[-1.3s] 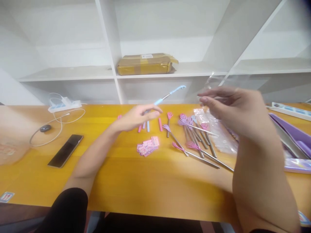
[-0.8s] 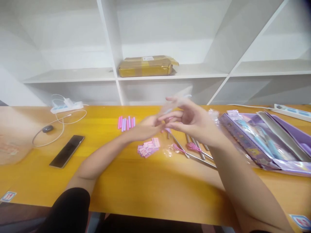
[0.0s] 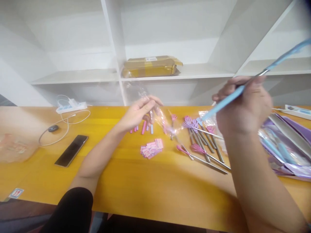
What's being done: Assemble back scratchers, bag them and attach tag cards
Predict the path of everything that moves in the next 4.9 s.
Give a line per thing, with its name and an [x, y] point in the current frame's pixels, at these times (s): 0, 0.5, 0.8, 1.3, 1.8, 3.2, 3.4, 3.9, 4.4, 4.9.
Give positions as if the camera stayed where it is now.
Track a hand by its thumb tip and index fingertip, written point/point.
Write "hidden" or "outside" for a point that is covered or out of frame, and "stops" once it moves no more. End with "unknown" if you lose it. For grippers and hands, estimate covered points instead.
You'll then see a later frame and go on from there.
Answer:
blue back scratcher with handle: [253, 80] [187, 112] [187, 112] [181, 114] [180, 119] [178, 117] [175, 116] [167, 109] [158, 105] [144, 106]
clear plastic bag: [148, 107] [108, 81] [115, 84] [122, 94] [121, 92] [120, 100] [123, 102] [124, 98] [127, 97] [135, 103]
left hand: [157, 101]/[160, 107] [128, 79]/[133, 84] [128, 77]/[133, 82] [159, 102]/[155, 100] [165, 107]/[161, 107] [171, 112]/[168, 114] [171, 113]/[167, 113] [165, 103]/[162, 105] [163, 100]/[159, 103] [172, 112]/[171, 116]
right hand: [242, 75]/[227, 85] [189, 115]/[194, 129] [189, 115]/[182, 121] [184, 116]/[178, 123] [181, 122]/[165, 115] [178, 117]/[173, 110] [177, 116]/[176, 102] [178, 116]/[182, 128] [186, 116]/[186, 114] [176, 117]/[178, 118]

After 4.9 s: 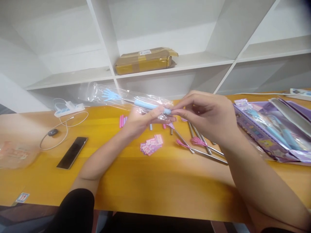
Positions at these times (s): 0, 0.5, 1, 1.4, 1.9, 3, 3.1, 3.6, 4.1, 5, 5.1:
blue back scratcher with handle: [137, 103] [142, 104] [140, 101] [146, 100] [150, 97] [149, 96] [149, 96] [148, 98] [147, 98] [151, 113] [152, 116]
clear plastic bag: [127, 100] [137, 101] [137, 100] [144, 99] [147, 92] [139, 82] [139, 82] [137, 82] [135, 79] [148, 102] [150, 107]
left hand: [166, 107]/[166, 111] [169, 110]/[170, 116] [168, 112]/[169, 120] [163, 106]/[164, 109] [164, 114]/[166, 101] [170, 124]/[173, 109] [170, 124]/[173, 110] [167, 130]/[175, 115] [165, 131]/[173, 114] [149, 96]/[147, 93] [149, 96]/[147, 93]
right hand: [170, 111]/[173, 113] [176, 130]/[177, 122] [177, 134]/[179, 119] [173, 124]/[173, 127] [167, 118]/[172, 120] [163, 121]/[164, 127] [163, 121]/[166, 129] [166, 120]/[168, 134] [166, 120]/[171, 136] [161, 137]/[168, 141] [162, 140]/[167, 145]

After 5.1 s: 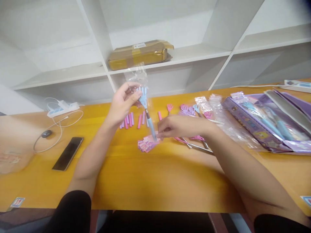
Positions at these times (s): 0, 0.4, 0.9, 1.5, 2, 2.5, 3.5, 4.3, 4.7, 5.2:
blue back scratcher with handle: [147, 113] [151, 132] [152, 142] [150, 145] [151, 144] [151, 145] [153, 148] [152, 152] stops
clear plastic bag: [144, 104] [150, 123] [151, 133] [151, 137] [151, 136] [150, 137] [153, 139] [153, 146] stops
pink tag card: hidden hidden hidden hidden hidden [161, 105] [158, 107] [153, 118] stops
left hand: [143, 92]/[141, 88] [149, 99]/[145, 88] [150, 99]/[145, 101] [148, 101]/[149, 102] [152, 107]/[151, 102] [152, 102]/[150, 101] [153, 103]/[154, 101] [156, 104]/[157, 103] stops
right hand: [159, 137]/[163, 142] [161, 152]/[159, 154] [163, 163]/[160, 164] [161, 137]/[158, 133] [162, 137]/[159, 133] [162, 106]/[162, 99] [166, 105]/[158, 104] [161, 114]/[149, 116] [161, 114]/[148, 115] [161, 111]/[153, 114]

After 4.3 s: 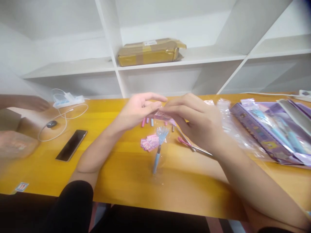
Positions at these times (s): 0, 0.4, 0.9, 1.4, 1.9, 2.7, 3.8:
clear plastic bag: [160, 145] [159, 146] [159, 146] [158, 146] [157, 145] [161, 146] [159, 152]
left hand: [167, 103]/[167, 102] [165, 104]/[167, 104] [166, 103]/[166, 103] [164, 101]/[165, 102] [164, 98]/[164, 99] [166, 109]/[163, 112] [160, 123]/[158, 117]
right hand: [171, 113]/[159, 114] [171, 113]/[158, 113] [171, 110]/[163, 112] [165, 117]/[157, 114] [164, 116]/[164, 99] [170, 110]/[170, 114] [158, 123]/[158, 119]

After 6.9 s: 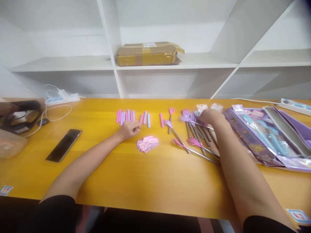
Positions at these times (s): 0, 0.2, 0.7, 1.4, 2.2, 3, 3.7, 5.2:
metal rod with blue claw: [204, 126] [203, 126] [229, 78] [156, 116] [260, 72] [197, 87] [198, 89] [176, 93]
blue handle sleeve: [149, 120] [149, 120] [149, 120] [149, 120] [135, 104] [139, 104] [140, 103] [131, 102]
left hand: [138, 129]/[137, 131] [137, 128]/[137, 131] [138, 130]/[139, 132] [141, 129]/[143, 127] [132, 108]/[134, 111] [134, 109]/[147, 97] [135, 107]/[148, 97] [124, 108]/[136, 98]

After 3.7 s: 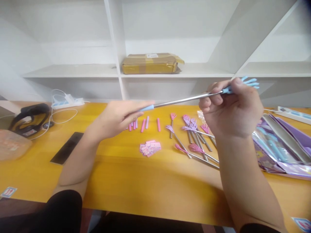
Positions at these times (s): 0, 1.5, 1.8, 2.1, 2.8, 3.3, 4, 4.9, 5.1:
metal rod with blue claw: [199, 97] [179, 100] [178, 101] [177, 104] [171, 110] [170, 112] [158, 112] [171, 88] [176, 87]
blue handle sleeve: [146, 109] [138, 108] [139, 108] [143, 110] [151, 114] [153, 115] [140, 112] hidden hidden
left hand: [141, 112]/[153, 103] [132, 112]/[144, 104] [134, 113]/[145, 104] [138, 115]/[149, 107] [148, 117]/[160, 114] [151, 118]/[159, 114] [139, 117]/[144, 111] [108, 89]/[108, 89] [97, 87]/[96, 89]
right hand: [227, 78]/[216, 92] [203, 88]/[201, 93] [202, 90]/[200, 96] [200, 93]/[198, 99] [183, 99]/[185, 109] [180, 101]/[181, 110] [173, 113]/[164, 108] [222, 92]/[218, 95] [243, 90]/[240, 91]

